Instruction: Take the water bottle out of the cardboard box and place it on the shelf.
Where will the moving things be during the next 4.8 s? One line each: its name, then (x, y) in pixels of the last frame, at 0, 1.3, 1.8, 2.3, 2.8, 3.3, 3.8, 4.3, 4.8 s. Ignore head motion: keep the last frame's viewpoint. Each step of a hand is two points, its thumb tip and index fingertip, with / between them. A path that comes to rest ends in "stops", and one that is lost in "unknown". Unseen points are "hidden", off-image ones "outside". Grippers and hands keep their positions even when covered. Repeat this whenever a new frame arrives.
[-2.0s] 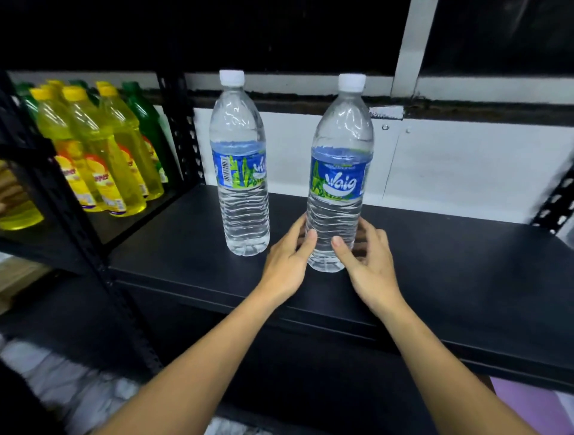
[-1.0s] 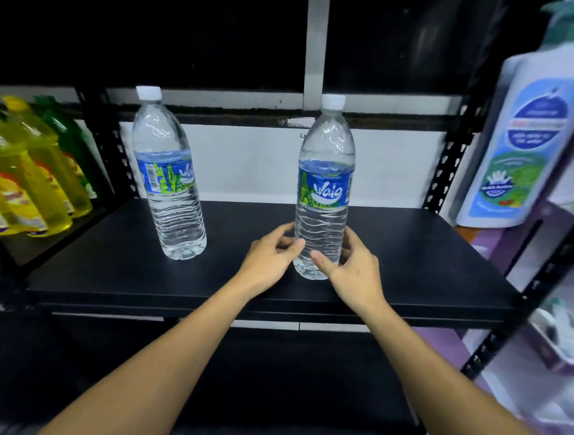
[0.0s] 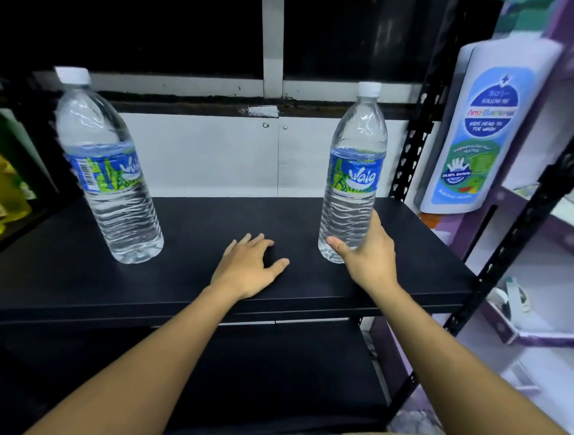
clear water bottle with blue label: (355, 176) (333, 150) (323, 155) stops
clear water bottle with blue label: (108, 172) (108, 172) (108, 172) (108, 172) (114, 170) (119, 172) (115, 171) (121, 173) (174, 180)
left hand: (288, 257)/(273, 240) (292, 258)/(272, 236) (278, 241)/(267, 227) (127, 219)/(88, 208) (111, 219)/(103, 219) (92, 218)/(102, 206) (97, 220)/(110, 219) (104, 220)/(116, 207) (155, 230)/(160, 213)
right hand: (328, 238)/(358, 210) (314, 209)/(343, 189) (293, 214)/(310, 199) (156, 218)/(166, 207) (140, 219)/(148, 211) (116, 238)/(152, 207) (111, 240)/(149, 204) (113, 232)/(145, 201) (176, 239)/(188, 211)

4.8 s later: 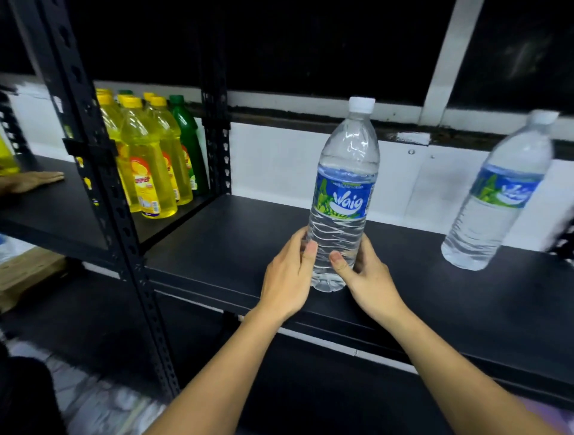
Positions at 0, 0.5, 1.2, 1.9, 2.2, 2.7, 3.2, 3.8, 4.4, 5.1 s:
clear water bottle with blue label: (343, 198) (495, 231) (543, 229) (518, 212) (527, 214) (515, 219) stops
left hand: (313, 241)/(313, 225) (446, 273)/(436, 259) (452, 301)/(434, 278) (453, 302)/(435, 280) (455, 303)/(437, 281) (454, 315)/(432, 297) outside outside outside outside
right hand: (329, 253)/(339, 228) (469, 294)/(479, 265) (497, 301)/(563, 274) (482, 278)/(515, 272) (488, 284)/(507, 277) (506, 294)/(516, 289) outside outside outside outside

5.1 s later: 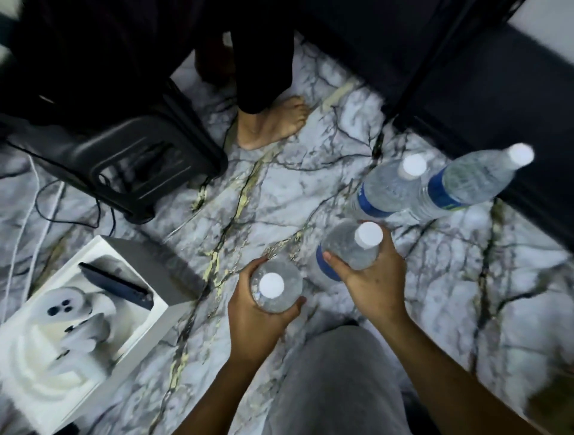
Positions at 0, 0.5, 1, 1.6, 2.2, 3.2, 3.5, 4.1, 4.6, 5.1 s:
clear water bottle with blue label: (345, 251) (442, 303) hidden hidden hidden hidden hidden hidden hidden hidden
clear water bottle with blue label: (276, 285) (344, 326) hidden hidden hidden hidden hidden hidden hidden hidden
left hand: (307, 301)/(267, 261) (372, 332)/(337, 269) unknown
right hand: (323, 254)/(355, 224) (436, 338)/(511, 280) unknown

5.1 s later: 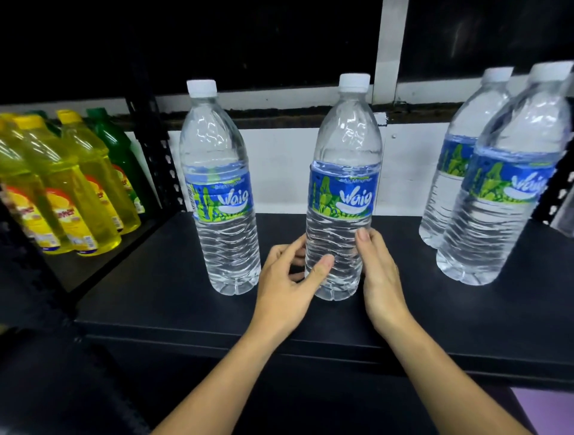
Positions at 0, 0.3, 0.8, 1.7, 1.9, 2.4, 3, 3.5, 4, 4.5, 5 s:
clear water bottle with blue label: (342, 193) (343, 191) (340, 192) (337, 195) (339, 195) (339, 194) (335, 194) (330, 186) (324, 168) stops
left hand: (332, 259)/(318, 235) (303, 161)/(308, 163) (309, 140)/(335, 151) (320, 249)/(305, 219) (329, 256)/(309, 229) (331, 262)/(305, 247) (305, 256)/(306, 240) (329, 291)/(297, 240) (329, 287)/(313, 271) (332, 287)/(309, 279) (265, 282)/(257, 281)
right hand: (360, 229)/(345, 227) (361, 226)/(339, 232) (359, 227)/(333, 227) (361, 226)/(336, 224) (363, 228)/(337, 224) (362, 226)/(339, 220) (322, 251)/(352, 220) (316, 248)/(335, 224) (316, 217)/(331, 209) (331, 232)/(333, 231) (318, 276)/(311, 272)

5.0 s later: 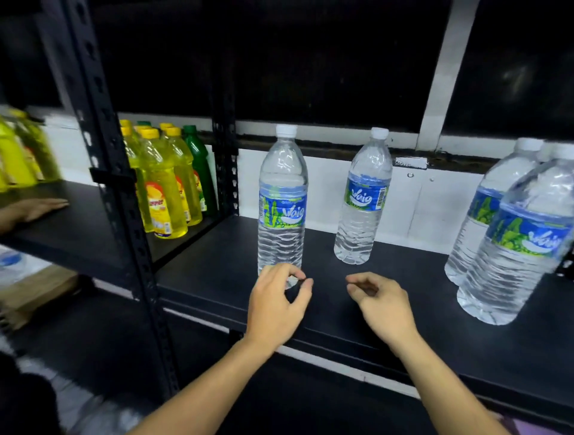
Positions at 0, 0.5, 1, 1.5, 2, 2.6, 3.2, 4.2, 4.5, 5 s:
clear water bottle with blue label: (283, 209) (284, 209) (288, 211) (289, 212) (292, 212) (364, 223) (369, 214) (367, 211) (362, 207) (362, 207)
left hand: (309, 282)/(303, 279) (271, 247)/(261, 242) (268, 243)/(260, 245) (262, 243)/(269, 243) (266, 249)/(272, 251) (307, 283)/(303, 266) (309, 285)/(302, 268) (310, 285)/(301, 268) (309, 296)/(297, 283) outside/(240, 396)
right hand: (350, 287)/(345, 283) (285, 253)/(295, 241) (285, 254)/(290, 240) (280, 260)/(295, 253) (269, 275)/(299, 244) (337, 289)/(363, 261) (344, 272)/(370, 247) (355, 255)/(370, 238) (357, 262)/(387, 244) outside/(321, 402)

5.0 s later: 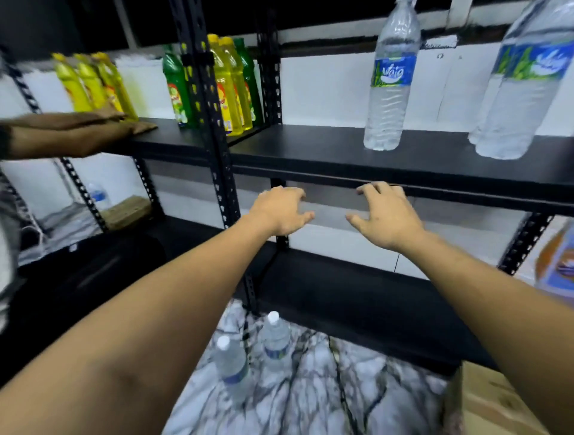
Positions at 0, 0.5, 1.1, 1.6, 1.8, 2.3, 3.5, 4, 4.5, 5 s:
clear water bottle with blue label: (232, 370) (232, 370) (232, 370) (234, 358) (237, 352) (250, 281) (274, 70) stops
clear water bottle with blue label: (275, 341) (275, 341) (275, 341) (273, 334) (278, 337) (294, 279) (338, 78) (326, 76) (329, 80) (329, 83)
left hand: (314, 211)/(302, 195) (199, 375)/(197, 350) (235, 378)/(216, 356) (253, 350)/(221, 345) (251, 351)/(227, 340) (261, 276)/(240, 260) (288, 42)/(265, 29) (285, 37)/(252, 29) (278, 86)/(249, 67) (328, 108)/(309, 105)
right hand: (348, 212)/(359, 189) (274, 377)/(282, 339) (272, 353)/(295, 319) (256, 344)/(277, 318) (264, 341)/(282, 321) (286, 276)/(299, 256) (319, 33)/(348, 22) (307, 36)/(340, 27) (322, 90)/(340, 78) (338, 101)/(337, 103)

